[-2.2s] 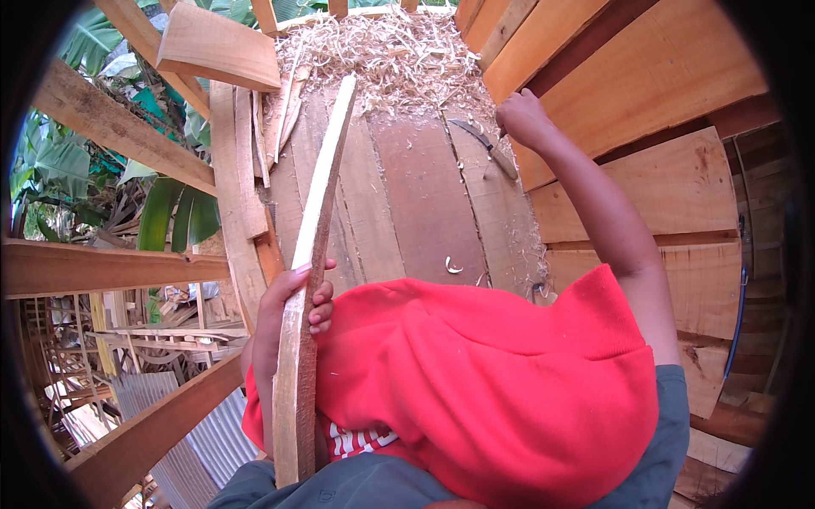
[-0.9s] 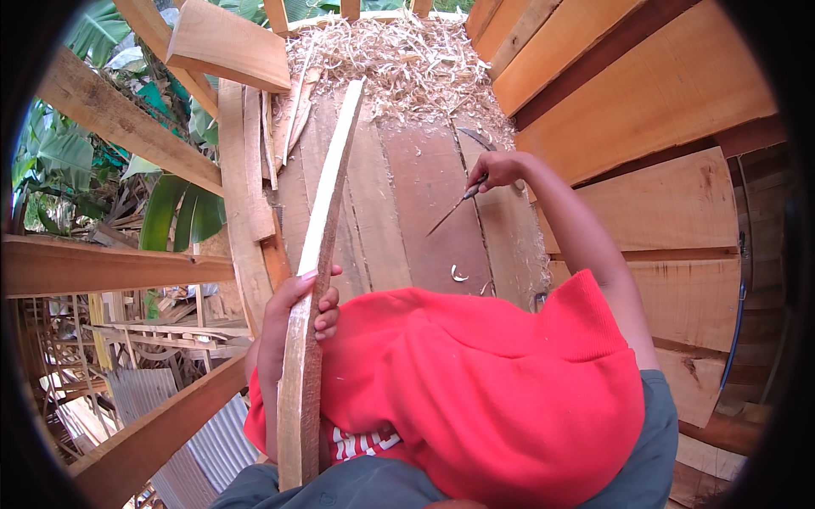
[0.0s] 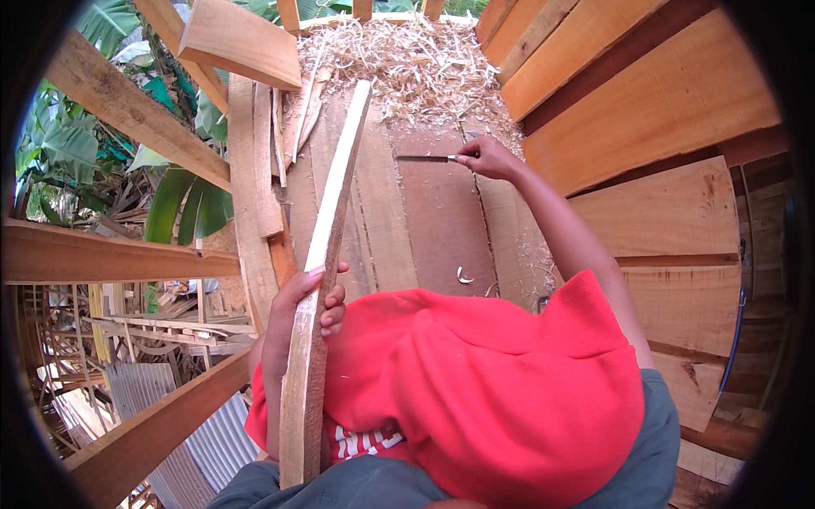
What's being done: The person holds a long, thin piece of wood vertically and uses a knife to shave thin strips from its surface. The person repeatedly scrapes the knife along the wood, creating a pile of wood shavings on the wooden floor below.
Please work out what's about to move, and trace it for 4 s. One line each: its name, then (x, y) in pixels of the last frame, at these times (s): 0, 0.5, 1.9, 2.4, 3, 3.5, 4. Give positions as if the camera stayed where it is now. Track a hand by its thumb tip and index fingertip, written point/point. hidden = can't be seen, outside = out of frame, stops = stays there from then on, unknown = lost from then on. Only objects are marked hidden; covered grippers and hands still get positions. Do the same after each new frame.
straight knife with dark handle: (448, 158) (454, 187) (453, 164) (452, 150) (445, 139) (457, 115) (422, 159)
right hand: (460, 158)/(458, 153) (465, 185)/(460, 181) (462, 162)/(461, 158) (461, 147)/(461, 144) (457, 137)/(455, 134) (461, 128)/(462, 118) (440, 161)/(430, 151)

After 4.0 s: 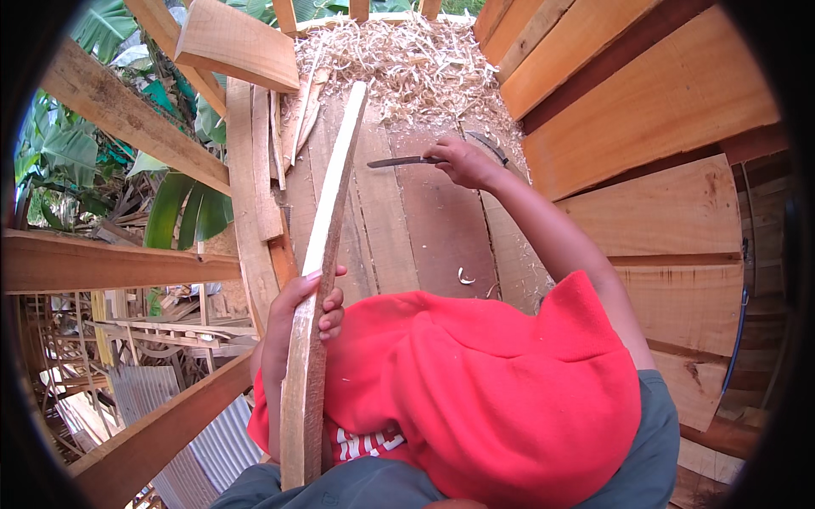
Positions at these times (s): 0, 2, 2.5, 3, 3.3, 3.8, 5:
straight knife with dark handle: (422, 159) (457, 194) (460, 156) (457, 129) (448, 201) (451, 208) (360, 194)
right hand: (440, 161)/(430, 152) (472, 191)/(466, 180) (477, 165)/(472, 155) (467, 149)/(463, 139) (464, 193)/(452, 187) (467, 196)/(455, 191) (395, 197)/(388, 193)

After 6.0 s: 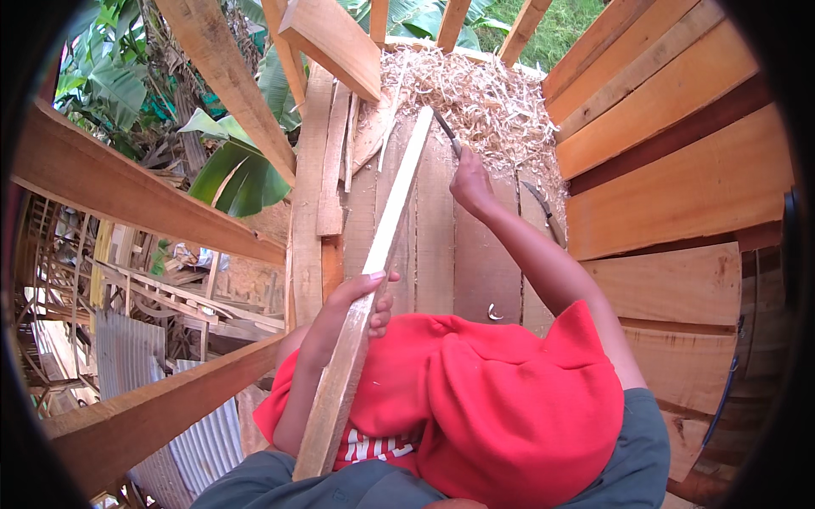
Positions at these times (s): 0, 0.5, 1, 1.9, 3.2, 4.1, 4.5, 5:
long wooden stick: (373, 280) (374, 280) (382, 285) (381, 282) (391, 287) (392, 284) (402, 292) (427, 300)
straight knife with dark handle: (455, 141) (459, 172) (459, 172) (459, 172) (459, 172) (465, 183) (499, 191) (479, 216)
thin pale wood strip: (392, 112) (392, 112) (393, 107) (447, 59) hidden hidden hidden hidden
left hand: (375, 275)/(395, 278) (377, 274)/(395, 280) (389, 281)/(407, 288) (384, 277)/(402, 284) (397, 283)/(413, 288) (398, 282)/(412, 285) (410, 286)/(421, 291) (435, 298)/(444, 304)
right hand: (462, 171)/(464, 152) (452, 128)/(452, 112) (391, 177)/(374, 167) (481, 51)/(487, 45) (513, 159)/(518, 148) (470, 199)/(474, 187) (499, 199)/(501, 207) (488, 235)/(497, 231)

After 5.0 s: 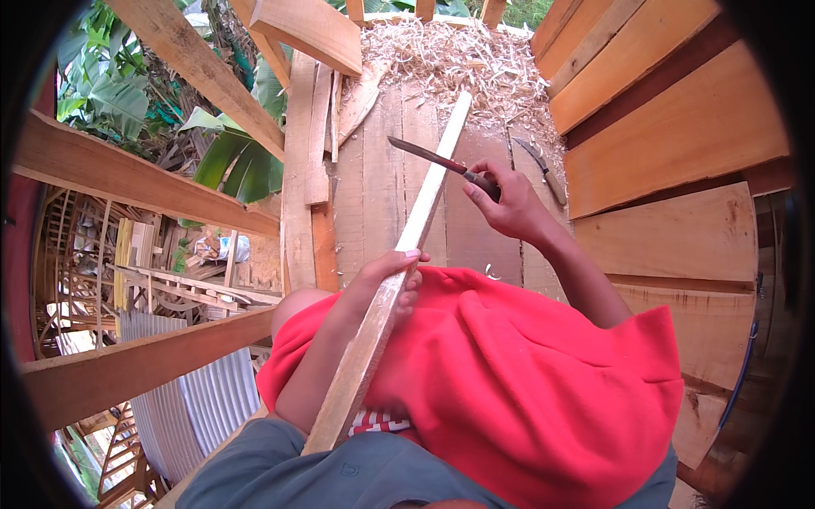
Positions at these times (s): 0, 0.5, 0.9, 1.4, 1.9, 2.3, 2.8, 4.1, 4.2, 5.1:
long wooden stick: (405, 256) (403, 257) (403, 257) (400, 267) (399, 269) (397, 269) (394, 269) (389, 266) (382, 265) (393, 268)
straight knife with dark handle: (456, 168) (443, 208) (442, 212) (437, 191) (418, 218) (433, 198) (438, 183) (444, 156) (408, 183) (457, 135)
left hand: (411, 252)/(426, 260) (414, 254)/(422, 261) (415, 255)/(422, 262) (416, 266)/(418, 273) (412, 267)/(408, 275) (410, 269)/(407, 278) (408, 269)/(412, 274) (397, 266)/(405, 270) (389, 269)/(398, 273) (401, 275)/(408, 279)
right hand: (470, 189)/(480, 183) (462, 220)/(468, 211) (450, 213)/(463, 229) (457, 180)/(474, 203) (435, 201)/(457, 221) (446, 186)/(464, 207) (449, 191)/(466, 187) (450, 157)/(465, 159) (427, 180)/(443, 177) (462, 137)/(478, 143)

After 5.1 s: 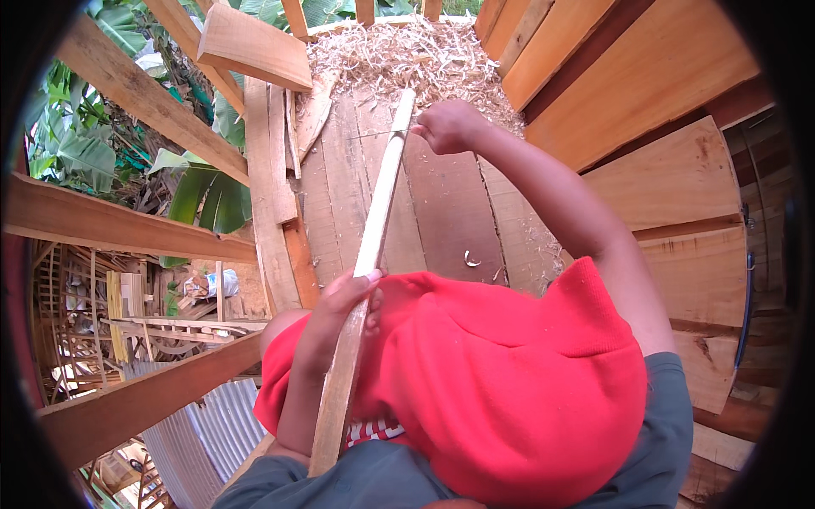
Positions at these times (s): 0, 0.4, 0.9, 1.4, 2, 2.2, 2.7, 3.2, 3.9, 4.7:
long wooden stick: (365, 270) (362, 272) (360, 274) (362, 271) (338, 262) (341, 267) (340, 260) (334, 265) (323, 266) (337, 268)
straight knife with dark handle: (407, 130) (408, 130) (385, 153) (429, 111) (380, 141) (400, 121) (380, 137) (411, 92) (364, 121) (376, 115)
left hand: (374, 275)/(383, 278) (371, 274)/(377, 279) (371, 280)/(373, 287) (370, 278)/(381, 280) (326, 275)/(368, 269) (329, 274)/(369, 270) (325, 273)/(365, 269) (323, 272)/(360, 265) (313, 272)/(348, 268) (328, 277)/(362, 273)
right hand: (413, 131)/(431, 134) (418, 131)/(438, 131) (399, 149)/(415, 145) (436, 110)/(453, 116) (388, 145)/(399, 146) (407, 129)/(420, 132) (387, 138)/(399, 135) (414, 98)/(430, 107) (373, 120)/(391, 123) (377, 114)/(395, 113)

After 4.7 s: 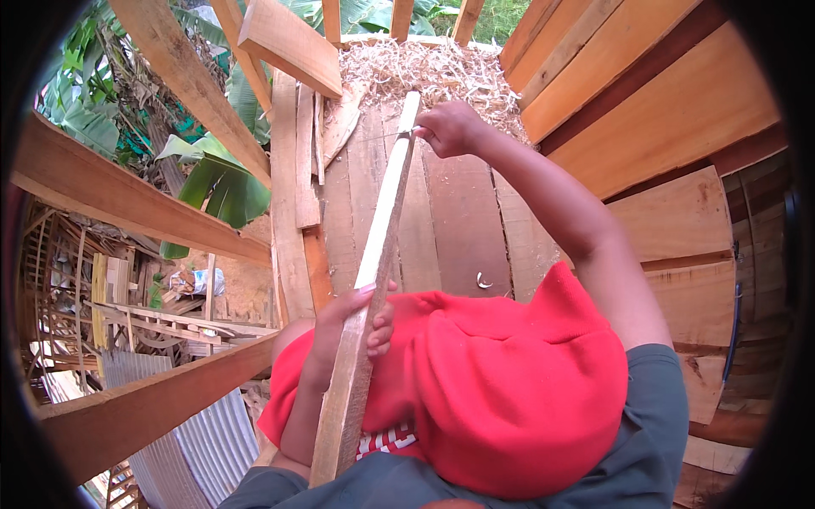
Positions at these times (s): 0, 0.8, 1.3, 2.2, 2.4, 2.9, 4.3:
long wooden stick: (371, 279) (368, 277) (363, 273) (382, 275) (415, 283) (457, 295) (482, 259)
straight knife with dark handle: (411, 132) (412, 125) (407, 116) (518, 131) (497, 169) (506, 191) (516, 180)
left hand: (362, 287)/(394, 286) (359, 288)/(390, 285) (353, 284)/(386, 283) (376, 294)/(404, 290) (410, 309)/(436, 296) (441, 302)/(476, 299) (477, 262)/(486, 269)
right hand: (414, 132)/(429, 133) (418, 128)/(429, 129) (416, 117)/(430, 120) (511, 136)/(520, 144) (499, 179)/(498, 179) (497, 193)/(501, 205) (503, 184)/(499, 203)

